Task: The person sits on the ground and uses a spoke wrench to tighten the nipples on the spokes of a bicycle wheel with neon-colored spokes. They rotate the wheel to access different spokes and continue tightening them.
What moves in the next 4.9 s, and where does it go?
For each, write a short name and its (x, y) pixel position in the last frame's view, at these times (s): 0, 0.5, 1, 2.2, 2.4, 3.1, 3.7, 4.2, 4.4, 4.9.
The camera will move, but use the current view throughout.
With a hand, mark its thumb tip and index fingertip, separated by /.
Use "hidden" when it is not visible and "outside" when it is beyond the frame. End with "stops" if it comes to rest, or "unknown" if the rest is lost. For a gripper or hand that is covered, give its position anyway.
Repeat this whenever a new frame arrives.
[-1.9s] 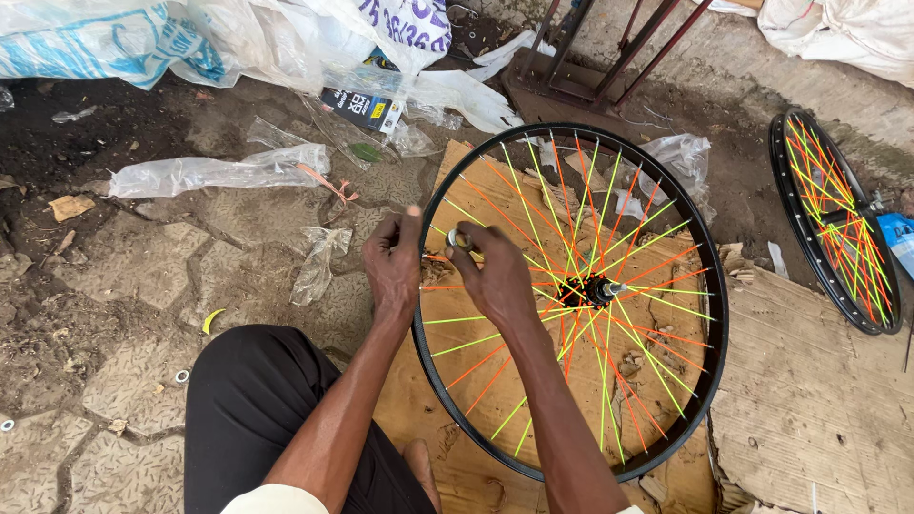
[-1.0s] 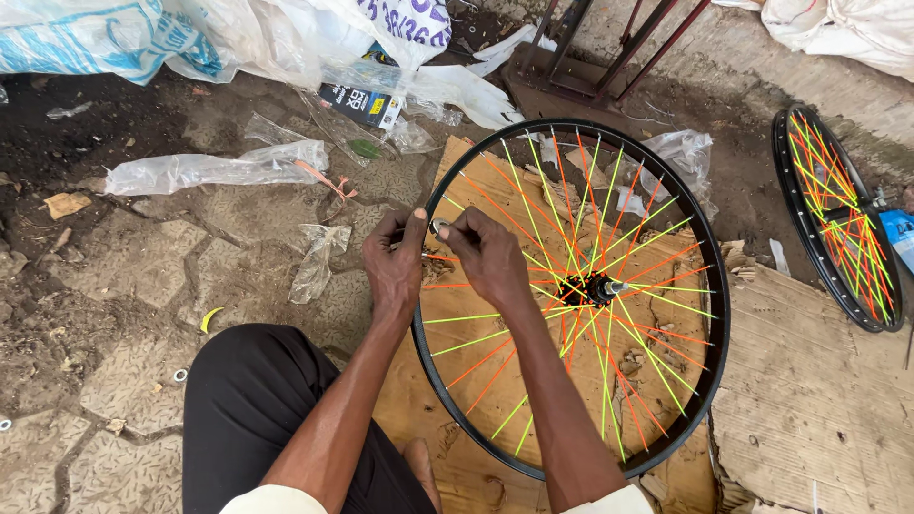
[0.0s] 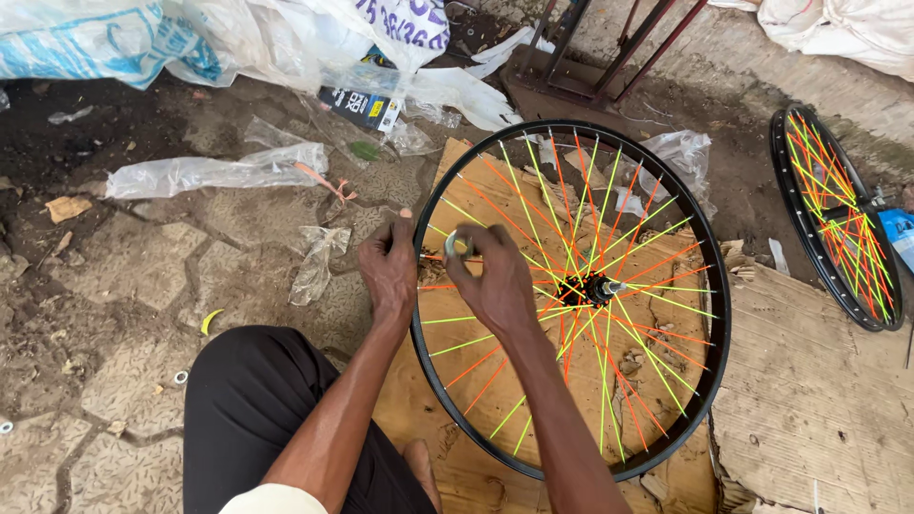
round metal spoke wrench: (458, 244) (434, 259) (432, 260) (432, 235) stops
left hand: (405, 211)/(404, 249) (408, 212)/(398, 255) (407, 214)/(398, 255) (410, 215)/(413, 226) (409, 216)/(414, 229) (408, 214)/(409, 237) (409, 213)/(412, 237) (405, 212)/(408, 237) (388, 207)/(394, 254) (381, 207)/(388, 259)
right hand: (446, 258)/(455, 233) (436, 275)/(445, 256) (424, 276)/(441, 257) (425, 252)/(434, 240) (432, 246)/(445, 232) (430, 251)/(438, 231) (432, 248)/(444, 235) (427, 253)/(442, 235) (425, 248)/(441, 226) (421, 252)/(443, 235)

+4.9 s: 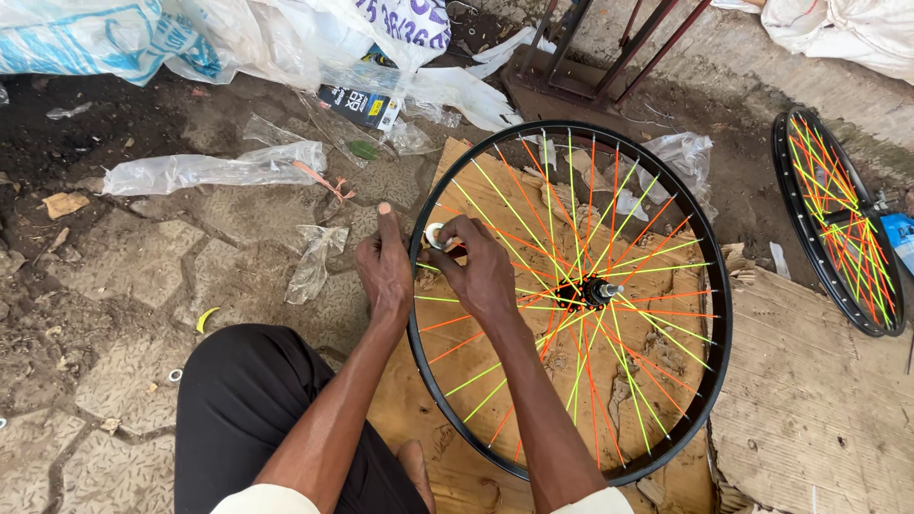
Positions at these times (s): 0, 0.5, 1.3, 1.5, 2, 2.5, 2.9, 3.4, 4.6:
round metal spoke wrench: (436, 236) (430, 267) (429, 263) (433, 269) (432, 266) (431, 267) (430, 266) (429, 265) (436, 259)
right hand: (424, 254)/(446, 237) (431, 282)/(434, 251) (427, 280)/(446, 264) (430, 280)/(449, 265) (432, 285)/(445, 269) (431, 284)/(446, 263) (429, 285)/(444, 265) (428, 271)/(452, 261) (430, 267)/(452, 250)

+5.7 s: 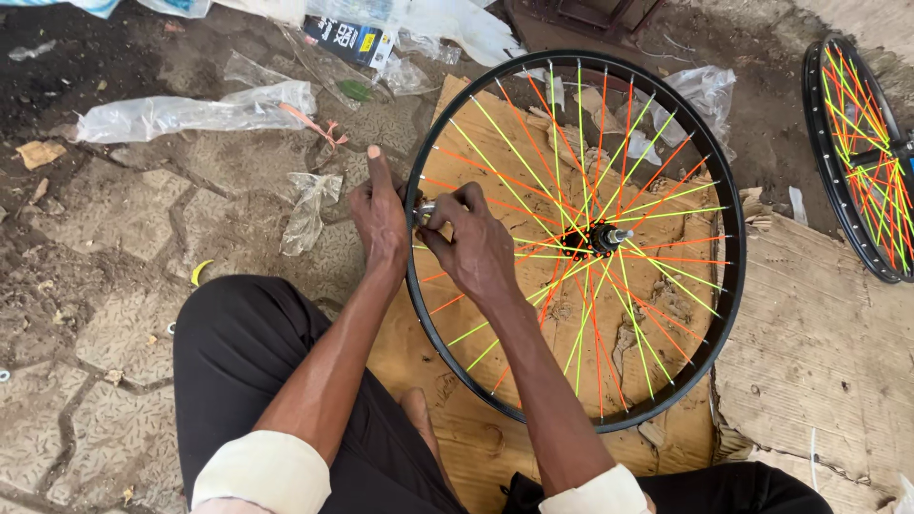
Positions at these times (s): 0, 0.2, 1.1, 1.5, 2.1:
round metal spoke wrench: (427, 210) (445, 216) (430, 210) (453, 164) (446, 185)
left hand: (370, 148)/(390, 203) (371, 148)/(388, 207) (373, 149)/(389, 207) (408, 158)/(416, 166) (413, 160)/(419, 175)
right hand: (426, 235)/(445, 226) (436, 222)/(449, 217) (423, 225)/(443, 212) (449, 159)/(463, 160) (440, 195)/(447, 186)

